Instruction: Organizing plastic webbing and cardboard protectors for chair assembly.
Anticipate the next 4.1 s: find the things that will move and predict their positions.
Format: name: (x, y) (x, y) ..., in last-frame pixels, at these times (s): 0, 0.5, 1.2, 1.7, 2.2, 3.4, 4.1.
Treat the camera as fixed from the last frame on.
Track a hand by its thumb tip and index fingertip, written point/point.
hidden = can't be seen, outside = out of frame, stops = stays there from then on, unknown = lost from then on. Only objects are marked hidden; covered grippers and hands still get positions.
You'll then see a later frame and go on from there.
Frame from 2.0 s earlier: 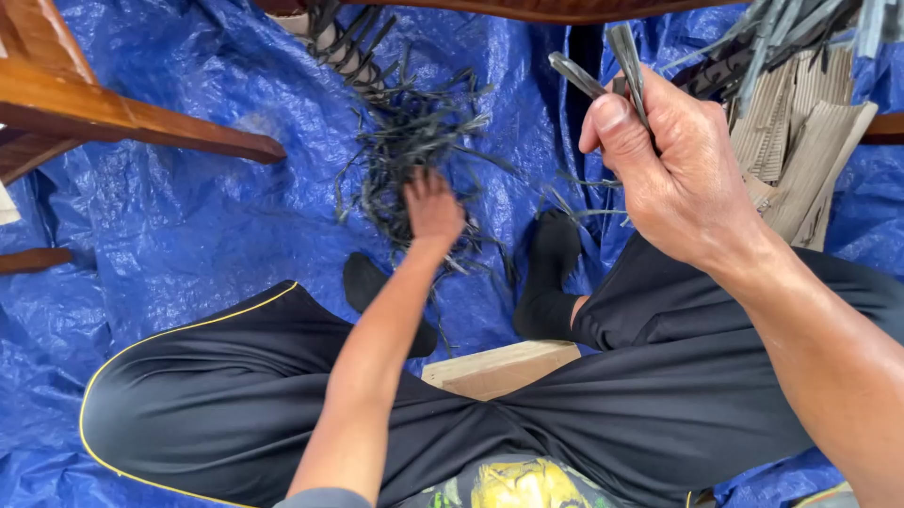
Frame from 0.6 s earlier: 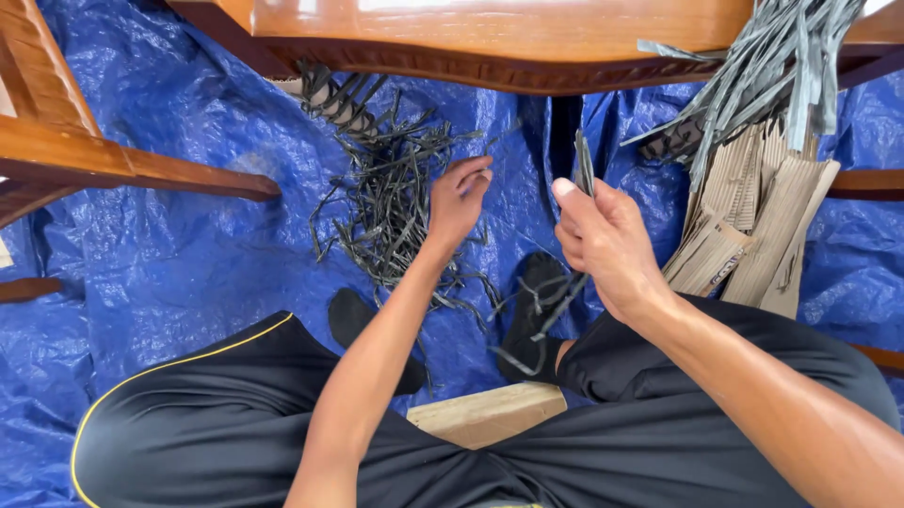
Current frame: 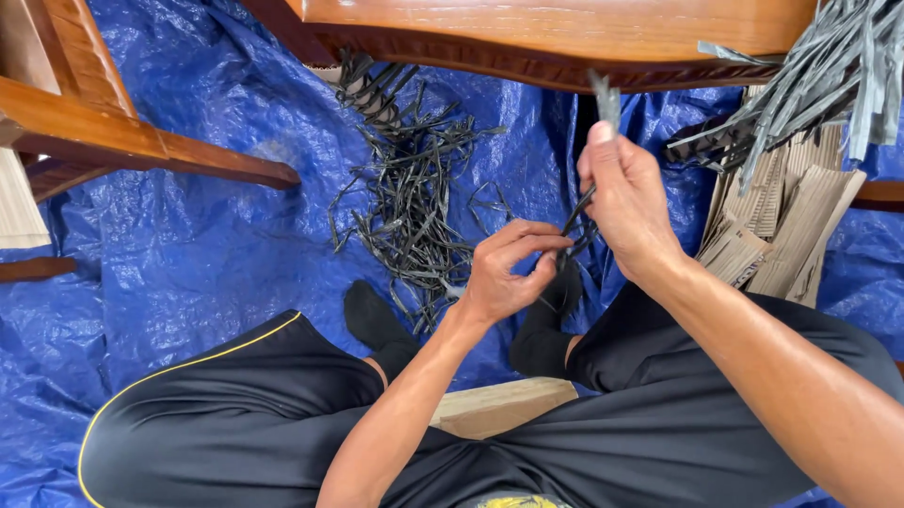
bundle of dark gray plastic strips: (599, 162) (593, 141) (534, 185) (552, 173) (619, 135) (576, 144) (574, 170)
left hand: (550, 254)/(565, 240) (497, 179)/(469, 156) (509, 243)/(514, 237) (512, 261)/(519, 261) (473, 256)/(480, 250) (507, 215)/(521, 213) (456, 213)/(453, 205)
right hand: (603, 127)/(587, 179) (591, 130)/(586, 189) (520, 163)/(507, 200) (527, 161)/(526, 193) (609, 114)/(596, 172) (562, 140)/(561, 170) (540, 157)/(557, 191)

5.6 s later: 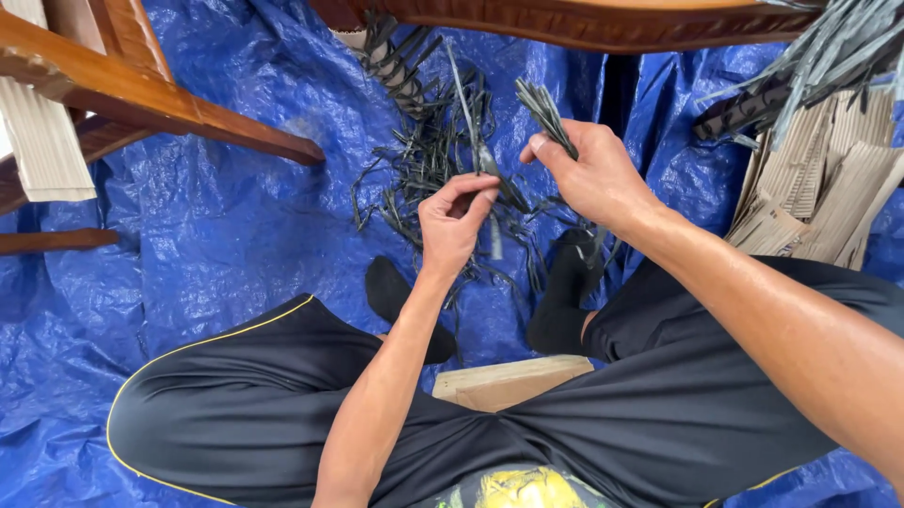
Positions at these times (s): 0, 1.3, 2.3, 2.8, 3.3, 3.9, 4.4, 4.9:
bundle of dark gray plastic strips: (562, 145) (612, 87) (599, 100) (584, 109) (567, 134) (610, 101) (599, 133) (567, 132)
left hand: (490, 191)/(491, 179) (451, 206)/(458, 193) (492, 226)/(503, 223) (556, 191)/(552, 178) (532, 153)/(536, 145) (481, 159)/(478, 143) (463, 156)/(461, 149) (479, 171)/(483, 153)
right hand: (534, 142)/(531, 163) (593, 76)/(582, 123) (585, 78)/(576, 128) (568, 99)/(558, 134) (524, 129)/(524, 131) (587, 92)/(589, 139) (555, 122)/(578, 148) (533, 110)/(515, 132)

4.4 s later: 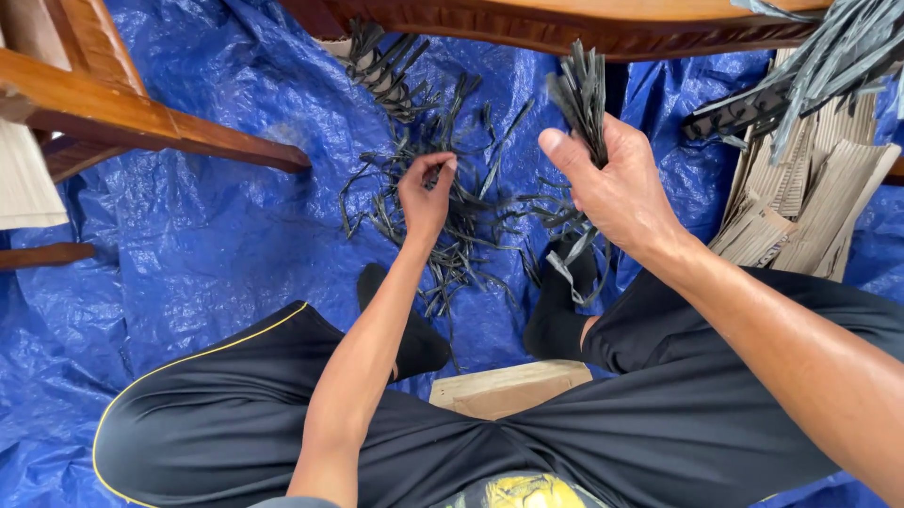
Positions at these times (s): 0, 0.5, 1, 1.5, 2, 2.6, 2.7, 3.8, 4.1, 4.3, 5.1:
bundle of dark gray plastic strips: (593, 148) (560, 149) (607, 119) (586, 188) (614, 109) (546, 163) (543, 168) (550, 154) (548, 166) (534, 179) (609, 116)
left hand: (452, 163)/(449, 155) (469, 185)/(473, 165) (491, 209)/(494, 193) (486, 209)/(491, 196) (478, 205)/(487, 195) (467, 198)/(472, 183) (486, 206)/(488, 193) (482, 204)/(491, 203) (484, 202)/(493, 207) (510, 214)/(516, 214) (490, 211)/(488, 191)
right hand: (548, 137)/(572, 163) (526, 127)/(507, 148) (569, 84)/(566, 111) (541, 107)/(541, 143) (602, 68)/(587, 124) (495, 164)/(502, 144) (488, 173)/(492, 162) (521, 143)/(518, 157) (509, 154)/(516, 162) (494, 178)/(502, 198) (581, 106)/(591, 146)

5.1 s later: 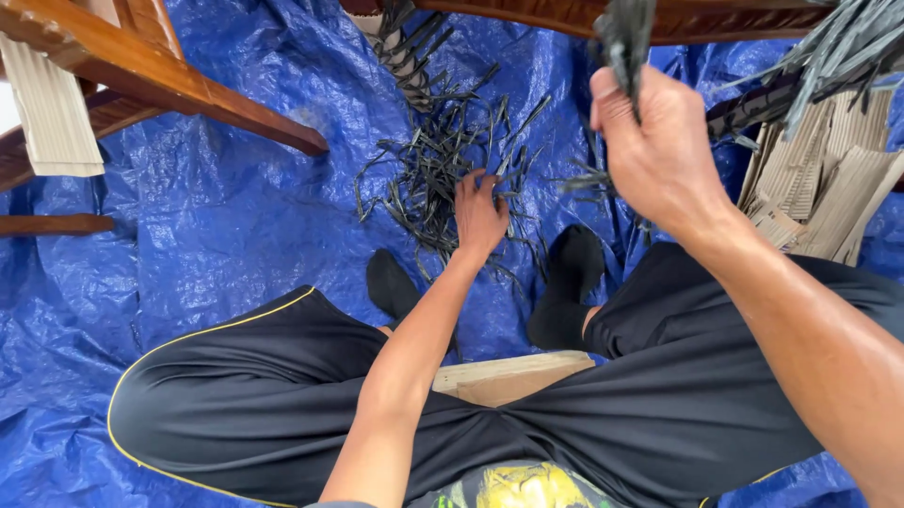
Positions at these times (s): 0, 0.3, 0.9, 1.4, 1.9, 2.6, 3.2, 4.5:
bundle of dark gray plastic strips: (623, 92) (629, 96) (612, 138) (613, 114) (629, 91) (588, 102) (630, 95) (568, 162)
left hand: (500, 203)/(499, 185) (541, 191)/(533, 170) (492, 167)/(493, 156) (519, 211)/(521, 200) (481, 238)/(479, 225) (510, 134)/(526, 142) (492, 189)/(491, 182) (530, 231)/(525, 221)
right hand: (597, 80)/(604, 122) (601, 80)/(610, 117) (566, 110)/(582, 138) (589, 65)/(577, 111) (628, 39)/(604, 105) (559, 89)/(546, 125) (620, 56)/(606, 128) (555, 104)/(521, 132)

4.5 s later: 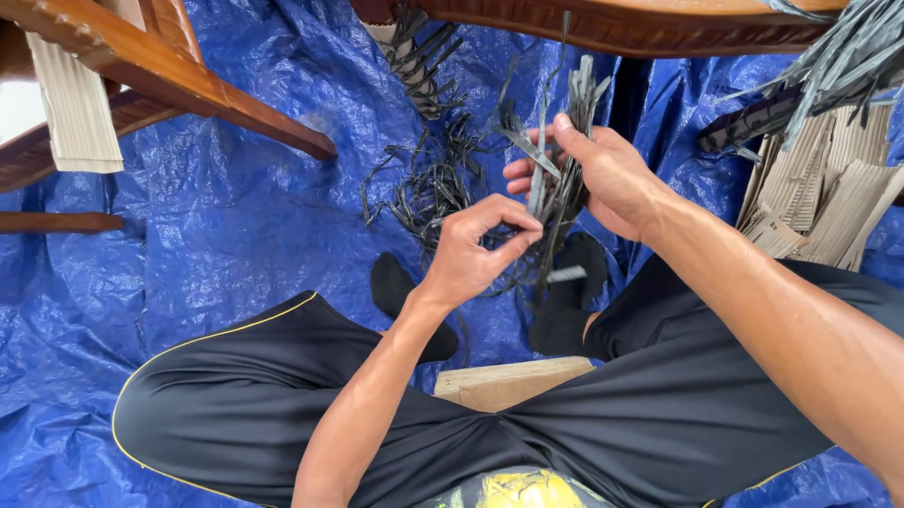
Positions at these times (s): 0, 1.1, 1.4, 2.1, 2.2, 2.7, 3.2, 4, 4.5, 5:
bundle of dark gray plastic strips: (573, 169) (549, 171) (568, 149) (569, 149) (568, 146) (570, 147) (567, 155) (714, 108) outside hidden
large stack of gray plastic strips: (855, 49) (855, 49) (855, 49) (855, 49) (855, 49) (855, 49) (855, 49) (855, 49) (855, 49) outside
left hand: (535, 236)/(531, 226) (505, 129)/(519, 135) (493, 137)/(511, 148) (500, 156)/(530, 179) (492, 146)/(521, 154) (536, 159)/(528, 181) (544, 176)/(542, 202) (710, 178)/(701, 141) outside outside
right hand: (562, 113)/(528, 139) (516, 158)/(505, 196) (546, 120)/(519, 144) (542, 122)/(538, 155) (541, 122)/(536, 157) (543, 128)/(537, 141) (531, 138)/(523, 155) outside unknown

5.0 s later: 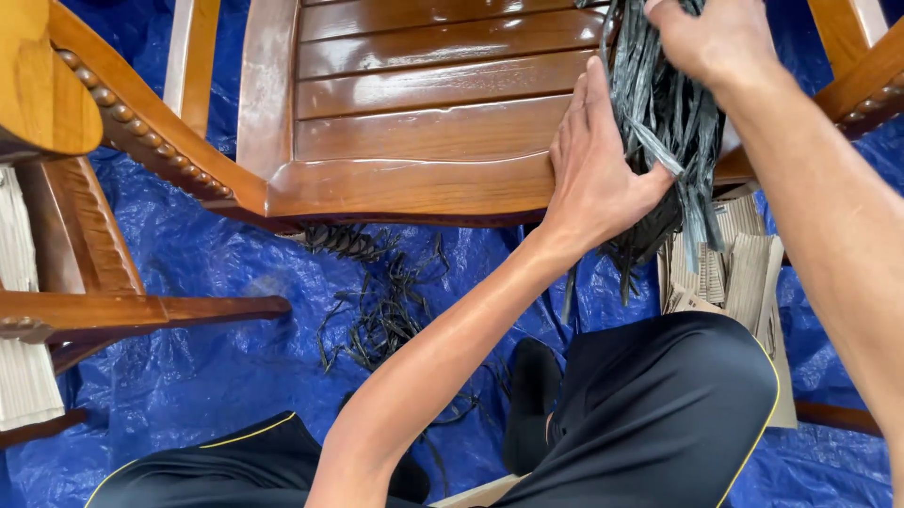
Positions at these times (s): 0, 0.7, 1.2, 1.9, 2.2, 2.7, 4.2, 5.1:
tangled pile of dark plastic strips: (384, 313) (384, 313) (384, 313) (411, 344) (404, 327) (370, 336) (303, 399) (303, 399)
large stack of gray plastic strips: (664, 99) (637, 126) (613, 144) (551, 190) stops
left hand: (668, 155)/(588, 65) (538, 194)/(512, 109) (529, 261)/(515, 186) (421, 365)/(374, 335) (414, 367)/(397, 344) (368, 348)/(338, 325) (445, 291)/(443, 268) (397, 295)/(408, 283)
right hand: (659, 4)/outside (541, 51)/(575, 35) unknown

